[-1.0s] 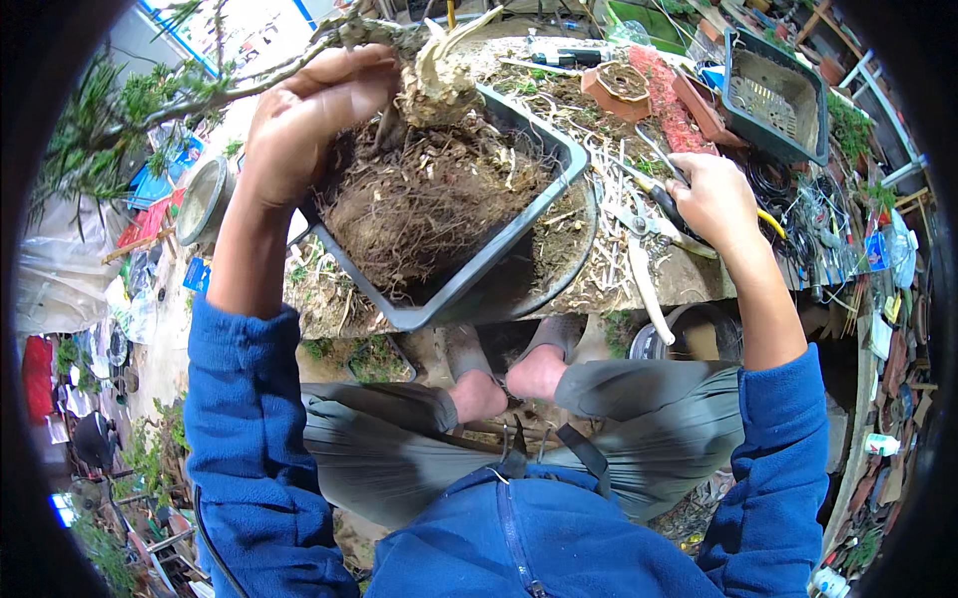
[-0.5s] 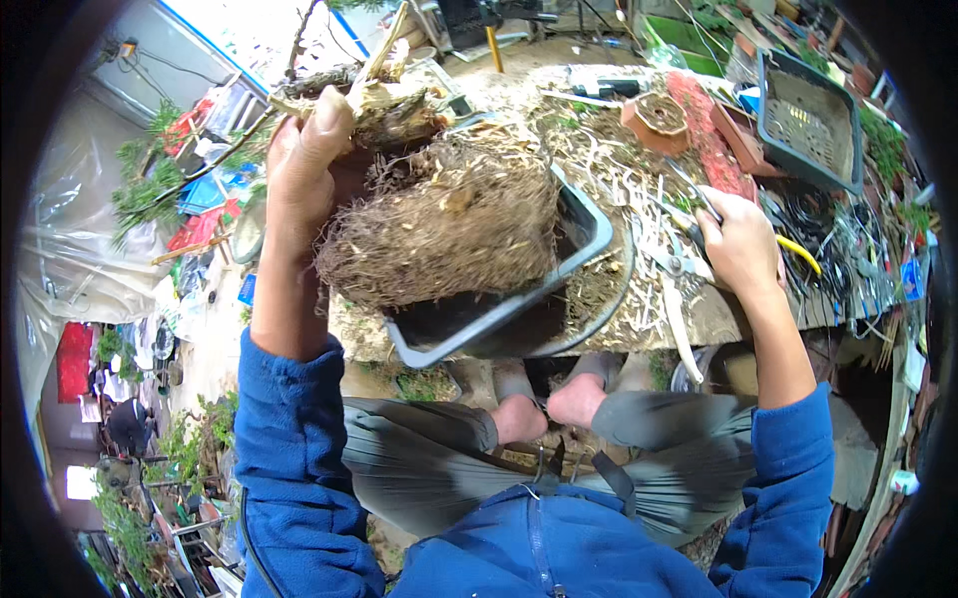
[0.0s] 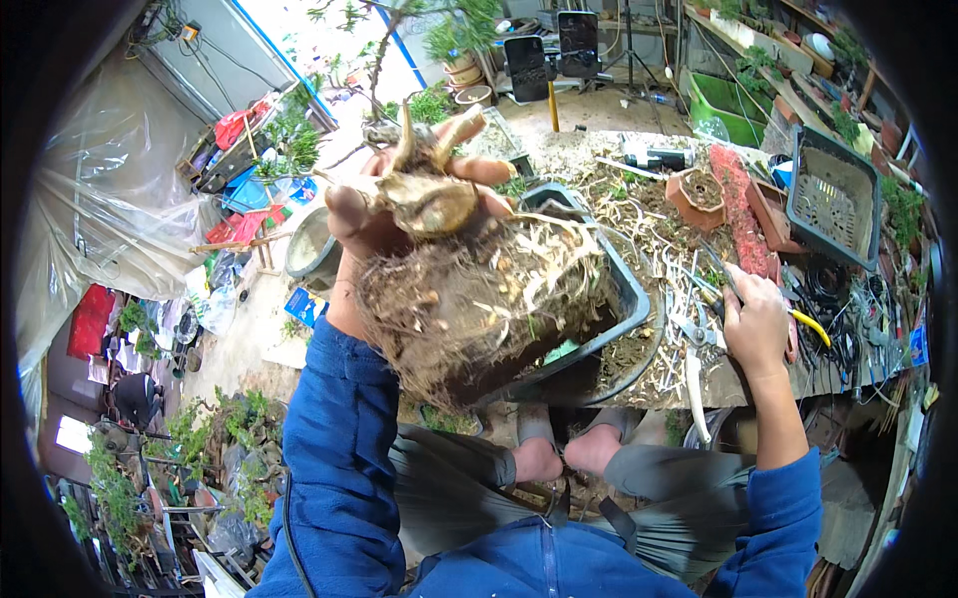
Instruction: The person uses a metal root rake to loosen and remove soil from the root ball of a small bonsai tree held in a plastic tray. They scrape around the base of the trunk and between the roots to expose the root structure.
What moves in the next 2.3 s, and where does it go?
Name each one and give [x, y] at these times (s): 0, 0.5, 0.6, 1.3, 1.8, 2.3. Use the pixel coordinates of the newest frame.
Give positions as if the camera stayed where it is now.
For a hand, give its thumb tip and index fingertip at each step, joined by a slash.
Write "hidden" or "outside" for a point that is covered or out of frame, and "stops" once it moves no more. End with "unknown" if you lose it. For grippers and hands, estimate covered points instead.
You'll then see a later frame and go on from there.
bonsai tree with root ball: [457, 254] [497, 240] [500, 232] [533, 242] [596, 239] [596, 239]
dark grey square plastic tray: [561, 306] [561, 306] [561, 306] [562, 285] [589, 275] [589, 275]
round dark turntable: [599, 344] [599, 344] [599, 344] [577, 334] [566, 328] [566, 328]
metal root rake: [721, 275] [721, 275] [722, 276] [737, 305] stops
left hand: [290, 197]/[474, 120] [491, 211]/[493, 137] [507, 204]/[487, 137] [488, 295]/[465, 241] [640, 458]/[656, 425] [544, 433]/[533, 404]
right hand: [730, 293]/[730, 266] [724, 290]/[729, 266] [723, 288]/[730, 266] [733, 399]/[736, 384] [703, 473]/[727, 445] [671, 484]/[691, 454]

